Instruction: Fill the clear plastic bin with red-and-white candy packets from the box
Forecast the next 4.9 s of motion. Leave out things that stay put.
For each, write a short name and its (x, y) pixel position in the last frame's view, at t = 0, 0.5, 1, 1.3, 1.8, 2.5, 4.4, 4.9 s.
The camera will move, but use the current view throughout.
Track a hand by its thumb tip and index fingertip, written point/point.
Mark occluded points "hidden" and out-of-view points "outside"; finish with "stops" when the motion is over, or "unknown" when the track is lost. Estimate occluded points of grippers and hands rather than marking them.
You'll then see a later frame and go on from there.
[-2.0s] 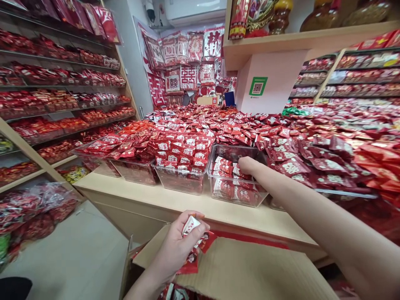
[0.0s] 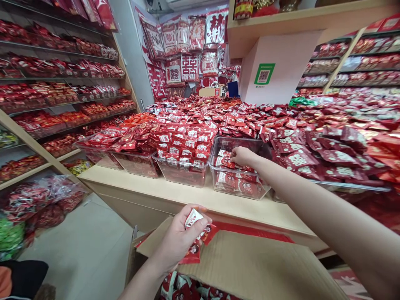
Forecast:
small bunch of red-and-white candy packets: (197, 232) (197, 233) (197, 233) (198, 232) (198, 232) (219, 189) hidden (233, 163)
left hand: (209, 218)/(206, 212) (206, 218)/(206, 212) (207, 218)/(206, 212) (207, 219)/(206, 212) (208, 218)/(207, 211) (224, 189)/(217, 172) (231, 210)/(232, 209) (230, 206)/(231, 206)
right hand: (233, 160)/(232, 160) (230, 171)/(234, 168) (229, 181)/(232, 177) (231, 182)/(233, 178) (229, 159)/(229, 159) (226, 189)/(219, 181) unknown

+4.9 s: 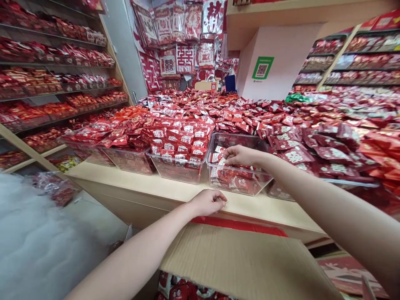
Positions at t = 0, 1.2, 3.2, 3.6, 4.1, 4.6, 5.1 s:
small bunch of red-and-white candy packets: (230, 160) (235, 161) (237, 158) (238, 160) (239, 159) stops
left hand: (226, 204)/(227, 203) (225, 203)/(227, 202) (232, 168)/(234, 164) (233, 172)/(235, 171) (234, 178)/(236, 176) (238, 174)/(238, 173) (246, 154)/(239, 157)
right hand: (227, 163)/(227, 161) (236, 183)/(238, 177) unknown

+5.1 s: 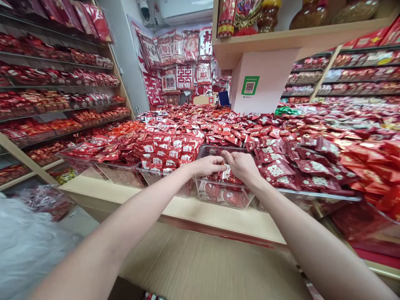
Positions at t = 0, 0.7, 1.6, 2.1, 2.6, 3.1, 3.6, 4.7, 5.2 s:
small bunch of red-and-white candy packets: (226, 172) (222, 173) (223, 172) (225, 174) (223, 173) (225, 172) hidden (214, 171) (223, 172)
left hand: (229, 170)/(225, 173) (217, 187)/(218, 183) unknown
right hand: (224, 153)/(229, 165) (225, 185)/(224, 187) (228, 181)/(224, 179) (230, 183)/(229, 177) (228, 187)/(227, 186) (229, 177)/(230, 175) (228, 182)/(226, 179) (209, 182)/(207, 184) (217, 236)/(214, 236)

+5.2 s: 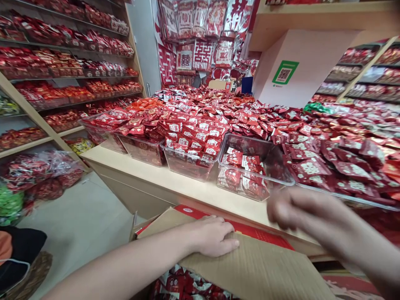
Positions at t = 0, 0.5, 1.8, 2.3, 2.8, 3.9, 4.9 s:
red-and-white candy packet: hidden hidden hidden hidden outside (311, 182) (259, 164)
left hand: (241, 245)/(236, 236) (240, 243)/(235, 235) (263, 274)/(277, 257) unknown
right hand: (265, 216)/(251, 217) outside/(242, 288) unknown

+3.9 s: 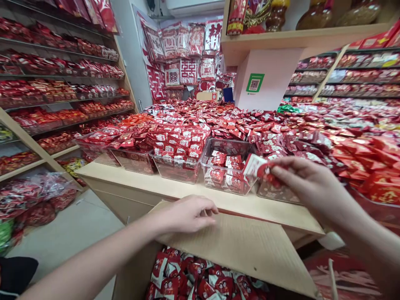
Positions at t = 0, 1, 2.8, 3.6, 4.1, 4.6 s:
red-and-white candy packet: (261, 169) (241, 163) hidden hidden hidden hidden
red-and-white candy packet: hidden hidden (243, 270) (253, 185) (241, 165) (240, 167)
left hand: (217, 221)/(220, 215) (192, 197)/(188, 194) (197, 198)/(194, 198) (227, 187)/(226, 193) (185, 193)/(181, 192) (186, 194)/(181, 192)
right hand: (270, 173)/(265, 168) (237, 153)/(238, 153) (245, 290)/(235, 250) (261, 188)/(260, 193) (240, 160)/(239, 161) (238, 164)/(238, 164)

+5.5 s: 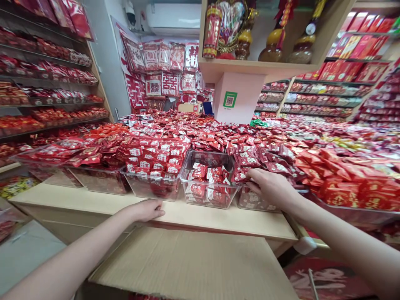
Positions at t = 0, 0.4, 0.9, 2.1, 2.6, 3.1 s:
dark maroon candy packet: (241, 175) (257, 149) (254, 153) hidden hidden hidden
left hand: (164, 212)/(158, 212) (165, 212)/(158, 212) (164, 212)/(158, 212) (165, 213)/(159, 214) (165, 215)/(161, 214) (186, 232)/(198, 221)
right hand: (250, 181)/(250, 180) (264, 150)/(263, 150) (262, 154)/(261, 153) unknown

